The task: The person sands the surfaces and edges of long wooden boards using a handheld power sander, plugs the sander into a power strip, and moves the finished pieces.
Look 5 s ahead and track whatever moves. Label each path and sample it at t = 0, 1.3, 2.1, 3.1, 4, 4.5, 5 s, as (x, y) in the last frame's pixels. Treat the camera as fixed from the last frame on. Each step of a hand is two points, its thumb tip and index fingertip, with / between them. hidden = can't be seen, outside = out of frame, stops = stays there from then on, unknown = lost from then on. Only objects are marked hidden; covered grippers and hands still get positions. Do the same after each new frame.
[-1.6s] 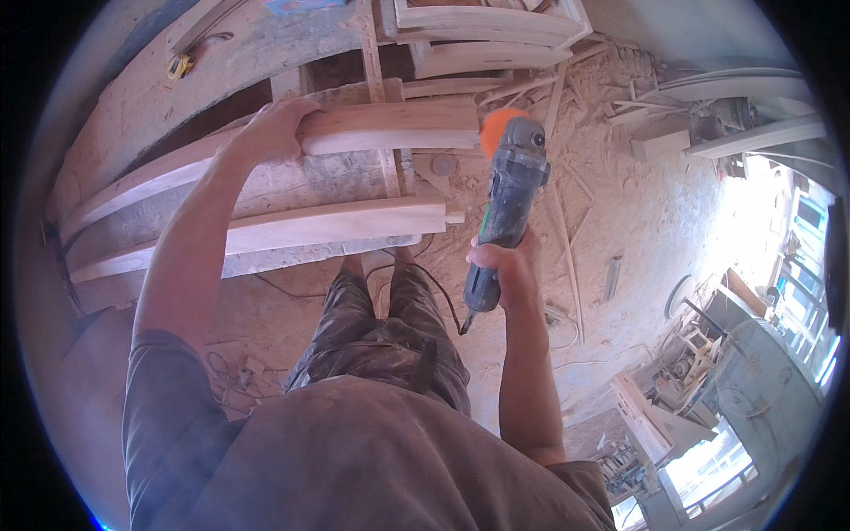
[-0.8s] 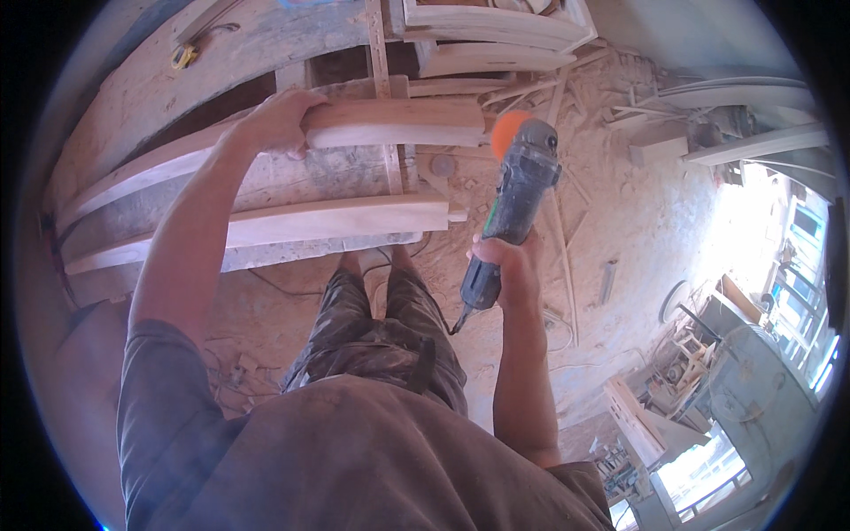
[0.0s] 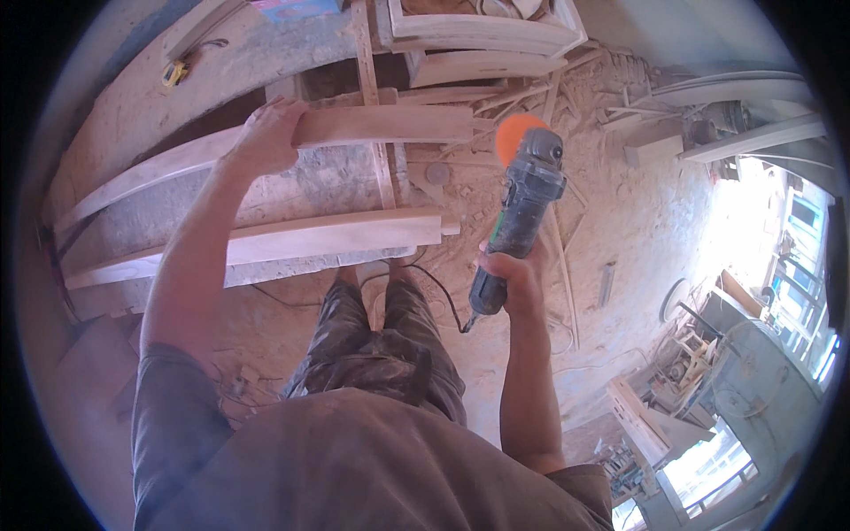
grey corded power sander with orange disc: (519, 215) (514, 178) (503, 234) (504, 240) (526, 249) (520, 241) (503, 231)
long curved wooden board with tenon ends: (259, 137) (264, 140) (266, 158) (265, 159) (266, 150) (284, 154) (275, 141)
left hand: (288, 148)/(303, 115) (287, 150)/(304, 118) (295, 158)/(303, 131) (293, 163)/(305, 133) (294, 164)/(305, 127) (288, 178)/(306, 130) (291, 164)/(322, 109)
right hand: (488, 258)/(496, 230) (487, 224)/(496, 198) (472, 277)/(480, 260) (470, 284)/(481, 265) (494, 293)/(504, 273) (490, 287)/(499, 264) (471, 280)/(482, 253)

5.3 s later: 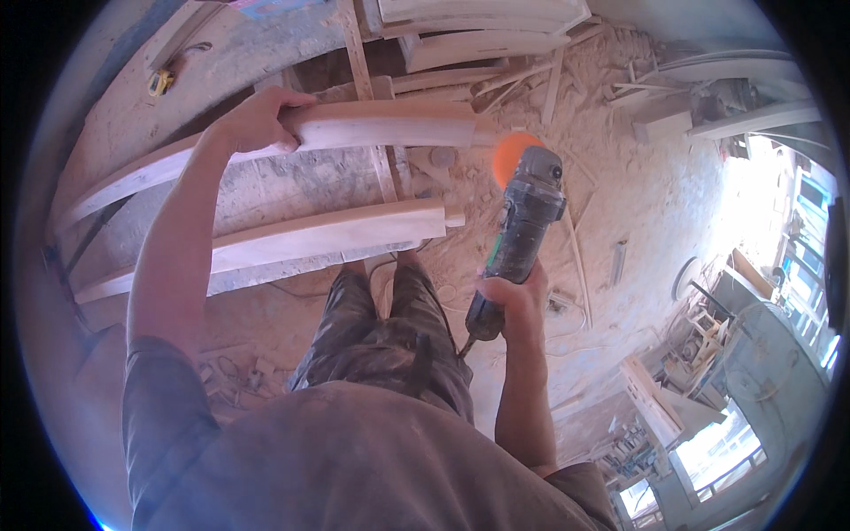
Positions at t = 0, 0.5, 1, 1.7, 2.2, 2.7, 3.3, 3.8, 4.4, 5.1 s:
grey corded power sander with orange disc: (521, 232) (513, 195) (529, 223) (523, 279) (524, 280) (527, 286) (535, 290) (495, 389) (470, 440) (447, 429)
long curved wooden board with tenon ends: (266, 135) (261, 122) (268, 123) (258, 124) (261, 123) (260, 101) (225, 92) stops
long curved wooden board with tenon ends: (268, 244) (268, 244) (268, 244) (260, 223) (259, 211) (259, 211) (259, 211) (249, 207) (116, 396) hidden
left hand: (288, 155)/(310, 102) (290, 142)/(304, 102) (295, 138)/(304, 96) (338, 224)/(343, 177) (341, 133)/(340, 83) (326, 122)/(337, 62) (185, 209)/(151, 217) (132, 232)/(133, 227) (64, 347)/(59, 325) unknown
right hand: (485, 281)/(497, 253) (480, 245)/(493, 215) (497, 263)/(505, 239) (497, 323)/(499, 302) (498, 323)/(499, 305) (504, 325)/(503, 307) (514, 325)/(506, 309) (474, 405)/(474, 381) (446, 446)/(447, 426) (426, 436)/(420, 423)

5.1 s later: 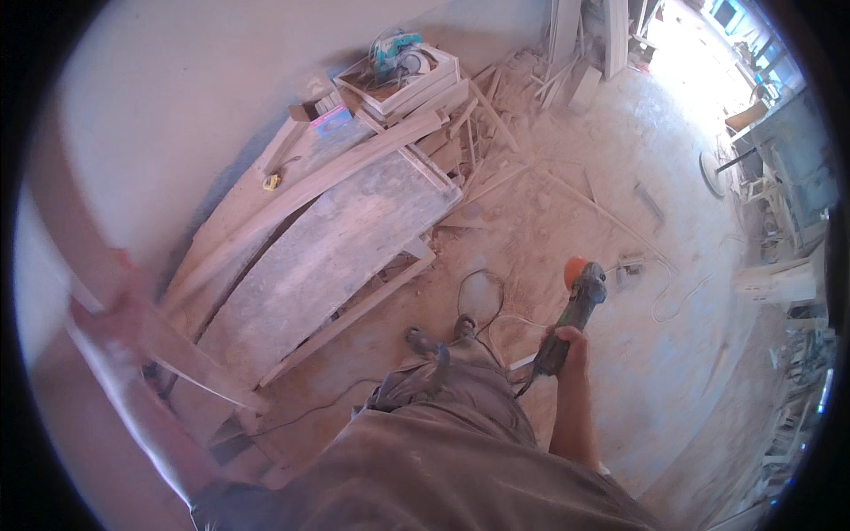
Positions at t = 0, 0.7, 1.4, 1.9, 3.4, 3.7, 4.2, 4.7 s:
grey corded power sander with orange disc: (575, 313) (594, 309) (533, 234) (513, 170) (520, 172) (515, 161) stops
long curved wooden board with tenon ends: (126, 312) (350, 237) (367, 232) (380, 211) (369, 211) (370, 205) stops
left hand: (128, 283)/(106, 255) (292, 306)/(287, 287) (353, 271)/(350, 240) (337, 262)/(342, 236) (337, 250)/(348, 232) (362, 235)/(362, 214) (362, 233)/(374, 210) (365, 232)/(370, 211)
right hand: (562, 332)/(551, 329) (582, 325)/(573, 326) (518, 257)/(525, 254) (507, 190)/(509, 184) (517, 195)/(520, 190) (515, 184)/(516, 178) stops

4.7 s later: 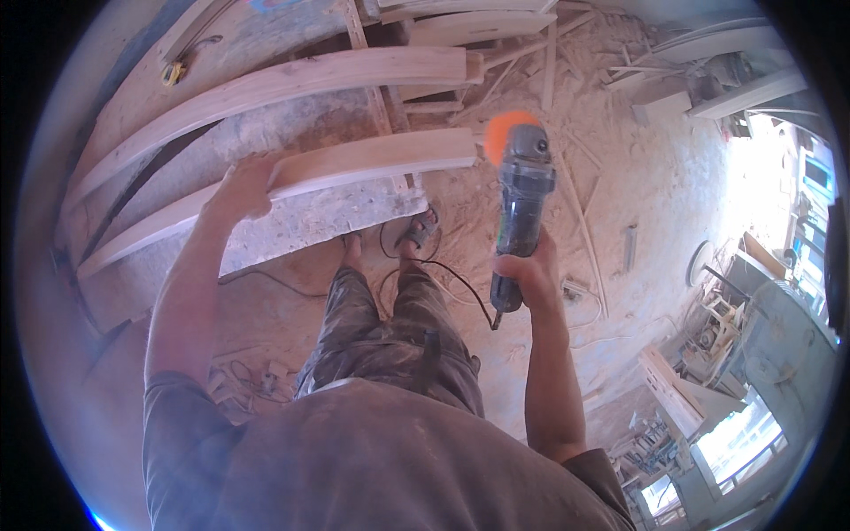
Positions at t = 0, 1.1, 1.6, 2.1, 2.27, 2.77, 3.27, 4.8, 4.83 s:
grey corded power sander with orange disc: (519, 210) (514, 245) (534, 273) (505, 237) (501, 246) (503, 255) (513, 259) (521, 213) (521, 214)
left hand: (258, 199)/(280, 154) (269, 207)/(273, 174) (275, 207)/(286, 158) (287, 192)/(314, 143) (285, 193)/(315, 140) (289, 194)/(320, 140) (287, 195)/(318, 139) (290, 179)/(305, 141) (290, 179)/(305, 141)
right hand: (500, 258)/(506, 232) (496, 292)/(501, 273) (509, 319)/(516, 301) (479, 281)/(489, 256) (476, 293)/(485, 269) (478, 293)/(488, 269) (487, 301)/(497, 277) (495, 261)/(504, 228) (494, 262)/(503, 228)

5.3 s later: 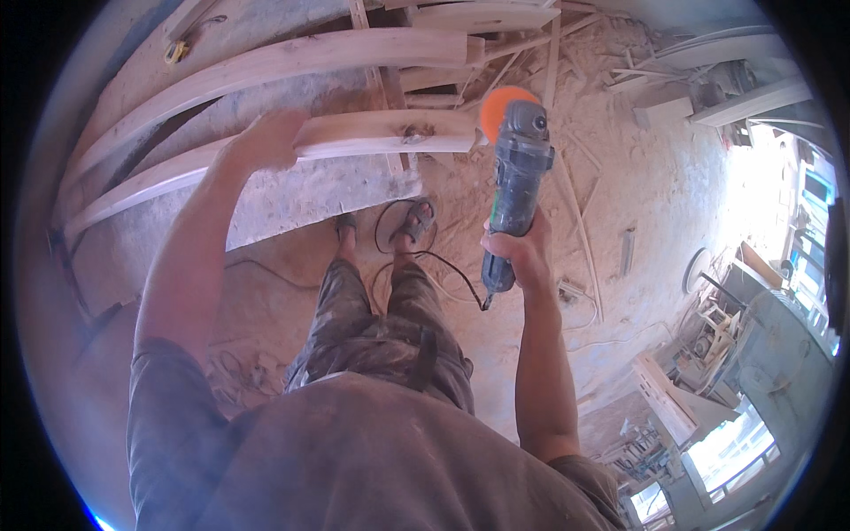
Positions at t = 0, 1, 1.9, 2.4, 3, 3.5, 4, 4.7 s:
grey corded power sander with orange disc: (515, 187) (529, 228) (515, 235) (513, 233) (519, 266) (433, 304) (225, 373) (150, 413)
long curved wooden board with tenon ends: (268, 145) (272, 158) (268, 171) (262, 168) (171, 118) stops
left hand: (284, 157)/(302, 121) (288, 169)/(307, 136) (301, 176)/(311, 146) (299, 173)/(314, 139) (382, 209)/(370, 187) (422, 270)/(462, 303) (221, 358)/(247, 369) (134, 403)/(140, 393)
right hand: (489, 236)/(498, 205) (498, 271)/(509, 249) (496, 278)/(502, 262) (488, 278)/(498, 258) (497, 315)/(488, 288) (458, 378)/(414, 324) (227, 408)/(235, 383) (457, 362)/(460, 359)

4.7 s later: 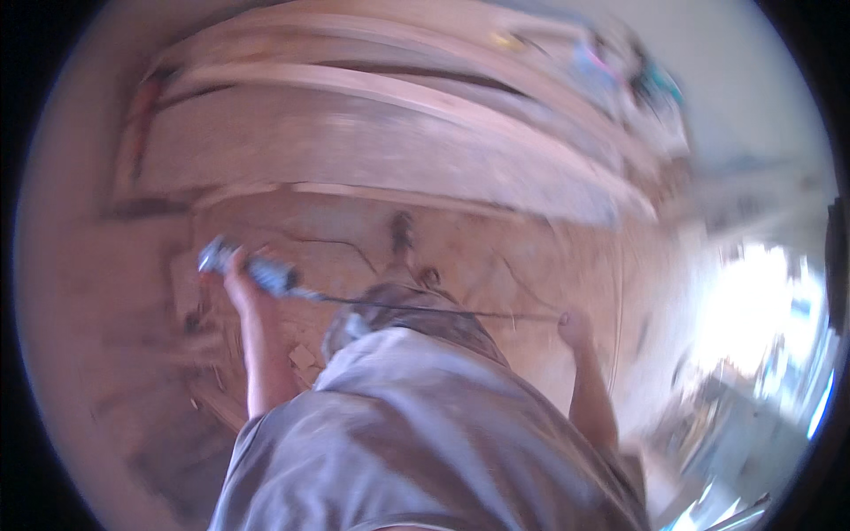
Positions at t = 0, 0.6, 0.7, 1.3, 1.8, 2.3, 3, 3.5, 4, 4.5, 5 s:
grey corded power sander with orange disc: (250, 268) (228, 206) (242, 180) (425, 79) (447, 71) (464, 91) (413, 212) (434, 226) (389, 120) outside outside
white power strip: hidden (500, 346) (500, 346) (500, 346) (500, 346) (500, 346) (367, 323) (380, 265) (557, 173) stops
left hand: (244, 244)/(254, 242) (224, 184)/(238, 189) (245, 155)/(258, 164) (436, 98)/(421, 90) (459, 80)/(457, 74) (469, 103)/(467, 101) (422, 231)/(417, 225) (435, 248)/(435, 240) (399, 73)/(395, 118) (578, 69)/(578, 103) (621, 57)/(628, 80)
right hand: (564, 322)/(565, 322) (504, 447)/(501, 446) (487, 457)/(481, 456) (428, 393)/(426, 393) (430, 416)/(426, 414) (269, 521)/(273, 515) (66, 396)/(74, 403) (132, 193)/(137, 210) (464, 52)/(414, 95) outside outside

